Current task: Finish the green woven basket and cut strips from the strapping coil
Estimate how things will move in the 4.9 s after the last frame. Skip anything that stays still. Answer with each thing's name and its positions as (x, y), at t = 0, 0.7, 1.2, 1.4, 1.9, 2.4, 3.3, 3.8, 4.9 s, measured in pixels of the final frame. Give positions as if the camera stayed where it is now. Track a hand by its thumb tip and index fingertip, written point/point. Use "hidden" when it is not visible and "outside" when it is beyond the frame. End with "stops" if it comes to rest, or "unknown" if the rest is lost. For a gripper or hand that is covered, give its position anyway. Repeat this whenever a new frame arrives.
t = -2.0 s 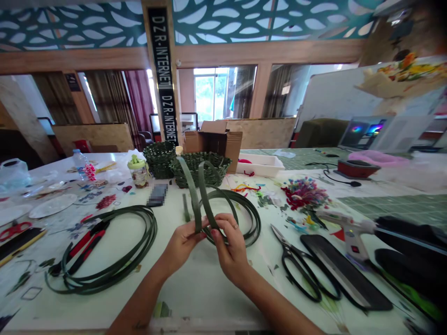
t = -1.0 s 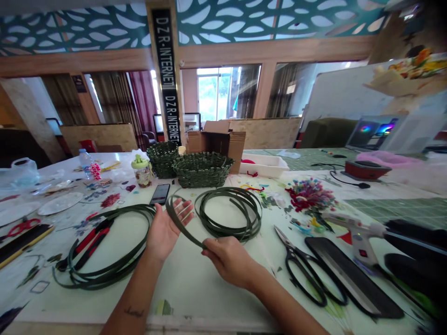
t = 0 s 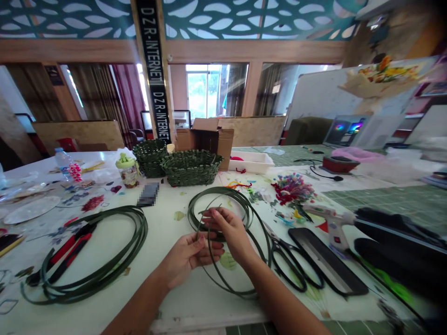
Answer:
green strapping coil: (221, 210) (217, 212) (213, 211) (212, 211) (211, 212) (213, 214) (212, 213) (212, 214) (207, 216)
green strapping strip: (241, 292) (262, 261) (259, 261) (258, 260) (258, 259) (257, 244) (192, 247) (188, 242) (191, 238)
left hand: (207, 237)/(215, 237) (202, 236)/(215, 240) (191, 231)/(194, 230) (191, 234)/(195, 231) (191, 235)/(192, 237) (175, 217)/(177, 216) (168, 214)/(170, 213) (151, 209)/(147, 209) (179, 219)/(179, 217)
right hand: (214, 209)/(210, 212) (198, 201)/(196, 196) (188, 211)/(183, 206) (189, 207)/(184, 201) (187, 210)/(180, 205) (181, 232)/(179, 224) (189, 241)/(194, 249) (212, 241)/(217, 245) (190, 248)/(190, 244)

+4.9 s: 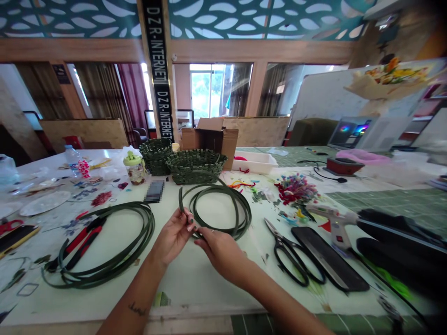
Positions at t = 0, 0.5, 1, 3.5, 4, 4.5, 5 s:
black-handled scissors: (288, 249) (288, 249) (288, 249) (288, 249) (284, 247) (282, 259) (226, 262)
green strapping strip: (199, 233) (199, 234) (198, 235) (172, 216) (176, 195) (185, 197) (188, 200)
left hand: (188, 215)/(188, 213) (193, 221)/(194, 218) (191, 217)/(193, 216) (223, 244)/(223, 261) (197, 229)/(199, 240) (196, 225)/(198, 235) (198, 228)/(197, 241)
right hand: (198, 242)/(198, 239) (203, 242)/(202, 250) (201, 242)/(201, 248) (191, 322)/(177, 313) (288, 253)/(294, 250) (268, 264)/(268, 264) (221, 266)/(215, 274)

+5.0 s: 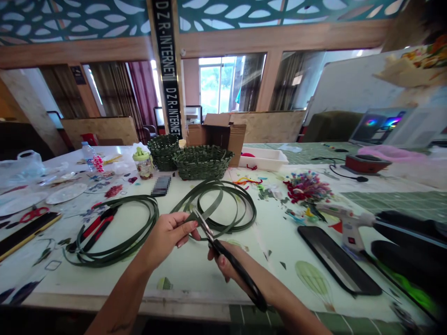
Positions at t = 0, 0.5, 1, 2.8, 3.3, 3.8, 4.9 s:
black-handled scissors: (223, 253) (222, 252) (225, 262) (309, 262) stops
green strapping strip: (190, 194) (191, 193) (191, 196) (236, 230) (251, 240) (239, 215) (268, 216)
right hand: (218, 256)/(214, 264) (213, 253)/(213, 264) (207, 262)/(223, 275) (272, 268)/(262, 261) (299, 275)/(288, 266) (314, 281)/(305, 278) (222, 248)/(210, 246)

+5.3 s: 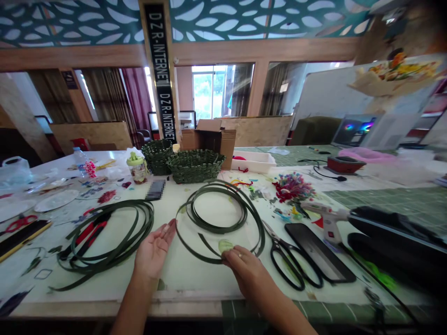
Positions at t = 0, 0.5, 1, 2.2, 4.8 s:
green strapping strip: (217, 262) (230, 278) (262, 234) (260, 241) (178, 203)
left hand: (160, 228)/(162, 220) (161, 220)/(161, 216) (206, 254)/(203, 249) (192, 246)/(194, 244) (224, 210)/(226, 221)
right hand: (230, 260)/(222, 263) (242, 258)/(231, 261) (210, 251)/(201, 252) (203, 277)/(190, 266) (154, 249)/(153, 255)

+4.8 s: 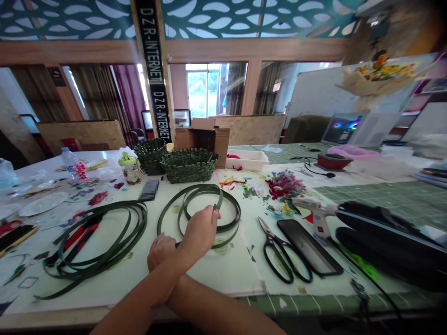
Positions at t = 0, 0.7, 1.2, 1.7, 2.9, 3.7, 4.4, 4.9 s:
black-handled scissors: (279, 248) (274, 243) (262, 260) (213, 258) (216, 260) (278, 245) stops
green strapping strip: (171, 203) (172, 190) (175, 195) (176, 198) (174, 201) (160, 217) (180, 240) (179, 240)
green strapping strip: hidden hidden hidden hidden hidden (163, 218) (121, 230) (111, 251)
left hand: (217, 209)/(220, 220) (184, 224)/(189, 232) (187, 227)/(188, 242) (189, 233)/(188, 249) (193, 237)/(193, 251) (203, 236)/(210, 232) (24, 230)/(36, 227) (71, 239)/(48, 254)
right hand: (148, 251)/(147, 257) (275, 252)/(283, 251) (254, 267)/(248, 263) (208, 266)/(208, 268) (205, 269)/(224, 274) (189, 266)/(187, 259) (205, 256)/(200, 263) (206, 264)/(199, 267)

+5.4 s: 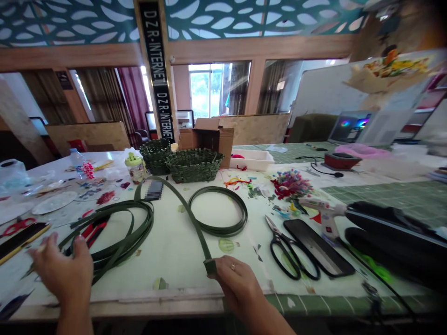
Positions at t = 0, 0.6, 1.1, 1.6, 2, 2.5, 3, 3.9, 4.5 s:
bundle of green strips: (112, 236) (112, 232) (110, 236) (128, 229) (156, 218) (194, 198) (197, 195) stops
green strapping strip: (187, 208) (210, 209) (208, 203) (222, 187) (211, 187) hidden hidden hidden hidden
left hand: (86, 235)/(57, 228) (142, 229)/(146, 221) (147, 237)/(140, 239) unknown
right hand: (218, 269)/(204, 273) (223, 266)/(212, 265) (226, 264)/(215, 260) (235, 240)/(225, 236) (222, 226)/(226, 230) (214, 215)/(212, 214) (204, 194)/(205, 201) (198, 199)/(198, 205) (201, 198)/(204, 202)

